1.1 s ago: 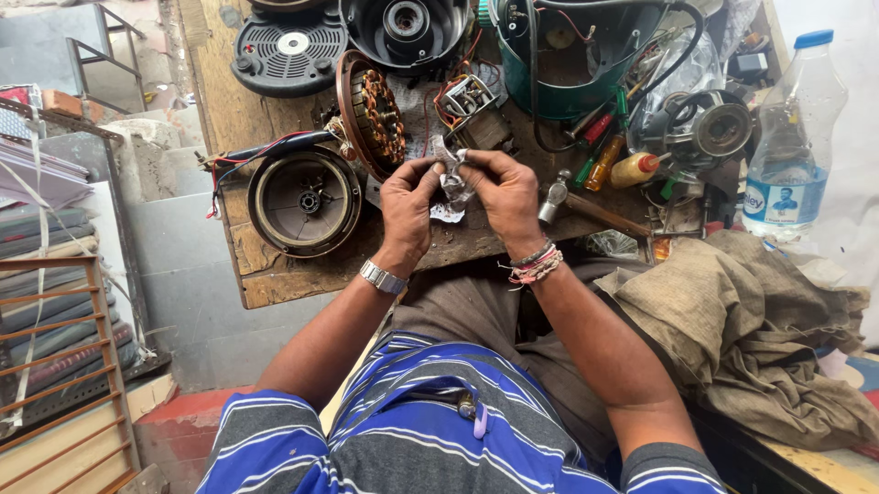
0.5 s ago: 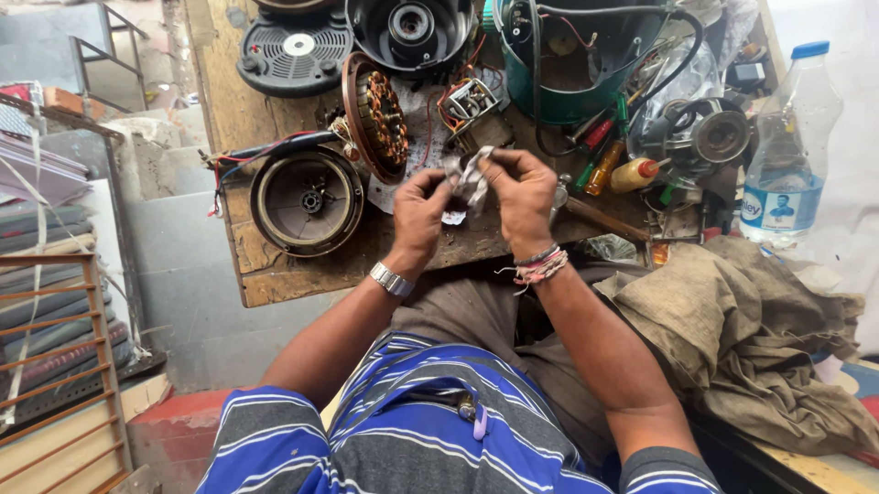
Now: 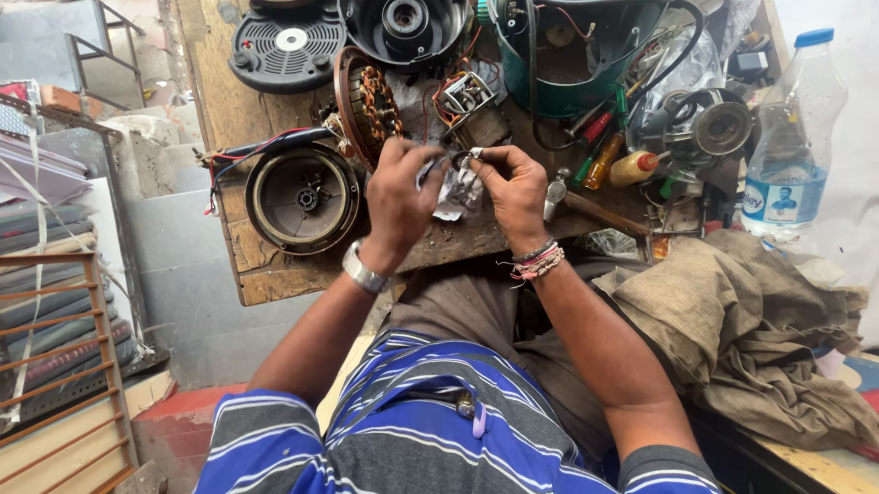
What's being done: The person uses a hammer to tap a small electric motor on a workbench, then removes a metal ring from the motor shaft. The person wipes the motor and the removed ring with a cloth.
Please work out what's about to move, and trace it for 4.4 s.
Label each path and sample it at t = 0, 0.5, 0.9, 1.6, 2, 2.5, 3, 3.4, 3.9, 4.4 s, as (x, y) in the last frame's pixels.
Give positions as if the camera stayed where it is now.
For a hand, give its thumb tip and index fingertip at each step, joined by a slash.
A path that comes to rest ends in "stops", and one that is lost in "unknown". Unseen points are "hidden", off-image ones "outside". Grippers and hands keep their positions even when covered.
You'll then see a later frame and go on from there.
small white stained cloth: (463, 180) (462, 178) (457, 174) (454, 172) (461, 171) (471, 181) (459, 171) (461, 160) (460, 156) (466, 194)
small metal ring: (457, 161) (436, 148) (451, 159) (444, 163) (444, 164) (463, 164) (446, 162) (437, 160) (439, 162) (464, 157)
left hand: (447, 167)/(439, 158) (434, 139)/(436, 138) (443, 157)/(446, 159) (437, 161)/(439, 162) (435, 161)/(437, 164) (454, 168)/(456, 169) (440, 156)/(442, 155) (431, 156)/(433, 154) (431, 156)/(433, 157) (451, 159)/(453, 159)
right hand: (474, 163)/(477, 155) (471, 168)/(474, 157) (461, 175)/(461, 162) (461, 176)/(460, 161) (470, 168)/(468, 155) (473, 162)/(475, 145) (472, 180)/(462, 166) (467, 176)/(460, 161) (461, 179)/(451, 163) (474, 163)/(470, 149)

